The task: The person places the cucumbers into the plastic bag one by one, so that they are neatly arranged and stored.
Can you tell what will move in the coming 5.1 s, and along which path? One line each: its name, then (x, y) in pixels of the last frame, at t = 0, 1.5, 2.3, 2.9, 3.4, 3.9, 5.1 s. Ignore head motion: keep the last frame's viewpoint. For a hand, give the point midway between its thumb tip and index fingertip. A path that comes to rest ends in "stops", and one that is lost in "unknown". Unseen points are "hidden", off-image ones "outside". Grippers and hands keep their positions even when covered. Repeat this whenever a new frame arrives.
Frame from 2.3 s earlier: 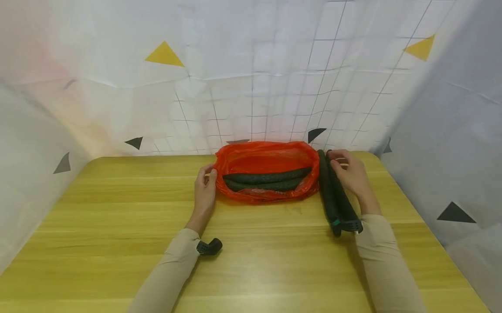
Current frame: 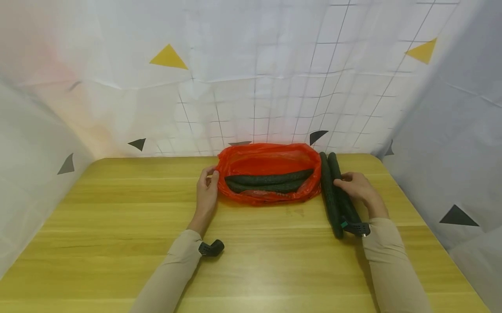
long dark green cucumber: (340, 190) (348, 173) (352, 156) (360, 141) (369, 133) (374, 132) (355, 134)
right hand: (344, 178) (357, 157) (363, 146) (367, 138) (374, 136) (378, 134) (354, 139)

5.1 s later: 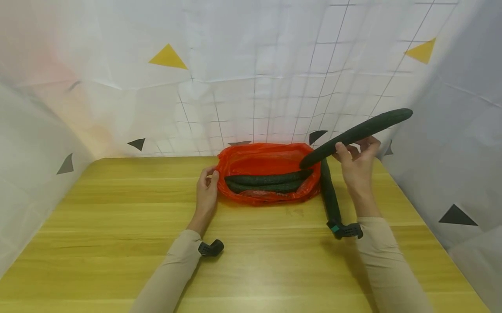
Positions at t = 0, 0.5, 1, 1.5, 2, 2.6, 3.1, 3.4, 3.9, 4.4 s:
long dark green cucumber: (355, 134) (349, 135) (336, 137) (316, 140) (303, 145) (293, 155) (283, 160) (280, 163) (273, 164) (271, 168)
right hand: (354, 139) (347, 140) (335, 142) (320, 144) (310, 149) (300, 157) (291, 162) (287, 164) (283, 165) (278, 166)

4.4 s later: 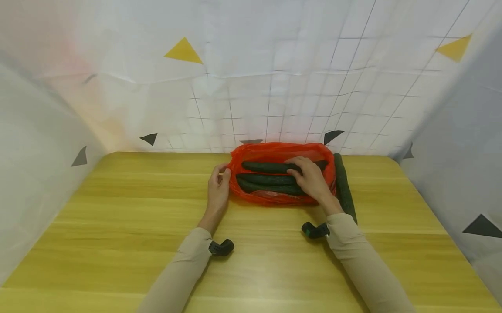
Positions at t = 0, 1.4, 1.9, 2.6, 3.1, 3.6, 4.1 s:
right hand: (291, 166) (292, 170) (292, 172) (306, 165) (322, 156) (341, 153) (353, 158)

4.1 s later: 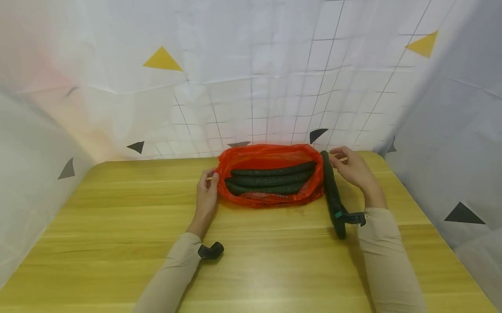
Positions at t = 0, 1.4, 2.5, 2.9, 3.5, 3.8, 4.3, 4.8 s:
long dark green cucumber: (333, 195) (333, 194) (335, 183) (335, 175) (339, 159) (344, 149) (351, 139) (353, 135)
right hand: (336, 155) (333, 174) (340, 162) (344, 153) (353, 140) (359, 134) (369, 129) (371, 127)

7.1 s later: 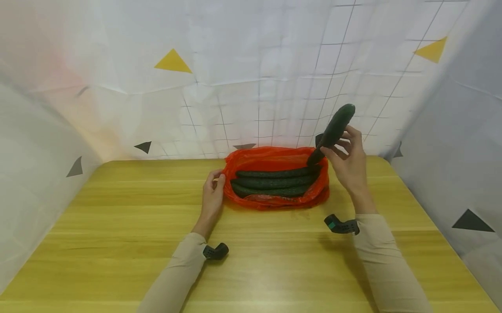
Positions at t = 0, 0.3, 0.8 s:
long dark green cucumber: (332, 135) (315, 138) (299, 149)
right hand: (335, 138) (322, 141) (306, 153)

